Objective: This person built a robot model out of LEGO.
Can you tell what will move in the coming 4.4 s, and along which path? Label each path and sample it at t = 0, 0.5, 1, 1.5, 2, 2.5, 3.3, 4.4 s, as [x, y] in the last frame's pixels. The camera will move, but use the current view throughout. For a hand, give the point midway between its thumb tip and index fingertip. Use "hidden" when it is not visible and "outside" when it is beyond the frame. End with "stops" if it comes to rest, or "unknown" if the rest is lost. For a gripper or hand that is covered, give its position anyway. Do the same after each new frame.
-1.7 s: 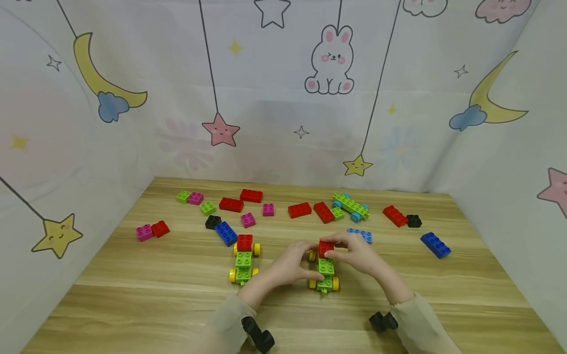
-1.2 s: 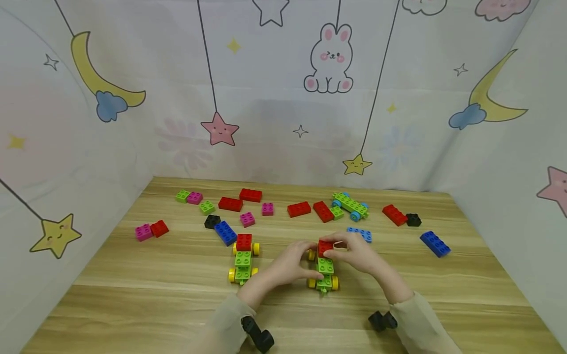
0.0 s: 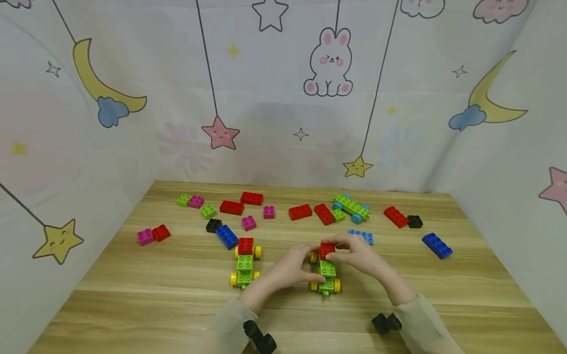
green and red LEGO car with yellow wheels: [327, 268] [326, 269] [329, 268] [340, 267] [352, 268] [367, 268] [376, 266] [374, 266]
left hand: [317, 260] [317, 260] [320, 260] [331, 258] [343, 260] [358, 261] [367, 262] [343, 256]
right hand: [319, 247] [319, 247] [319, 248] [331, 245] [343, 246] [356, 247] [367, 245] [366, 230]

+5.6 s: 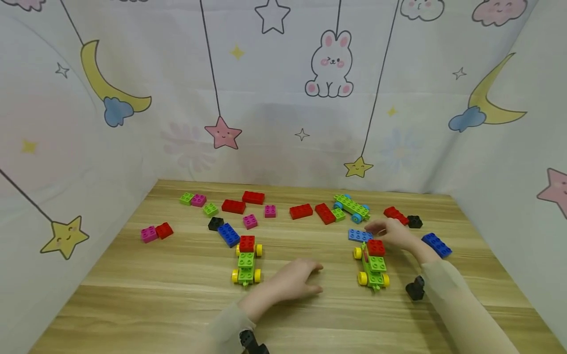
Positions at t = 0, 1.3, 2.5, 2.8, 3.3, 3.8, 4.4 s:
light blue flat LEGO plate: [361, 236] [353, 223] [300, 290] [299, 298] [297, 305] stops
left hand: [317, 276] [311, 250] [293, 290] [290, 298] [287, 305] stops
right hand: [363, 233] [353, 225] [301, 288] [300, 296] [297, 303] [298, 306] [300, 306]

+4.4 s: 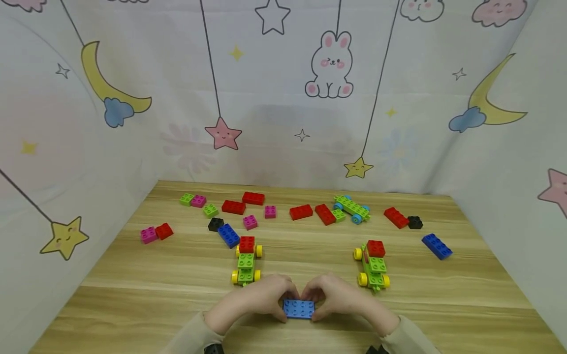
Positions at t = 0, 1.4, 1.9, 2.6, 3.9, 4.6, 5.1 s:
red 2x4 LEGO brick: [301, 211] [301, 211] [301, 211] [301, 211] [302, 211] [303, 210] [307, 198]
left hand: [288, 309] [293, 254] [304, 219] [305, 201] [296, 211] [295, 211] [302, 199]

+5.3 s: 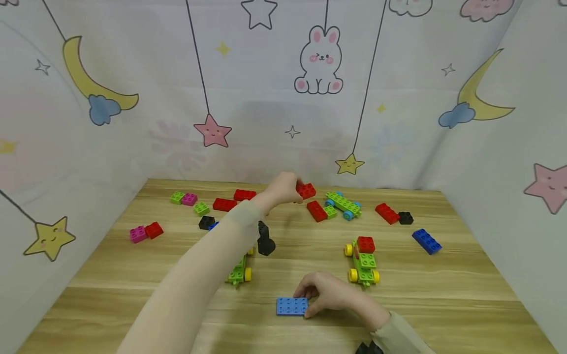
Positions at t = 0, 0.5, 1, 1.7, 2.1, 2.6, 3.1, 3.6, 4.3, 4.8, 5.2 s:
red 2x4 LEGO brick: [304, 192] [311, 180] [307, 186] [302, 238] [291, 266] [284, 292] [281, 299] stops
left hand: [298, 193] [304, 183] [303, 188] [298, 239] [287, 267] [279, 293] [275, 300] stops

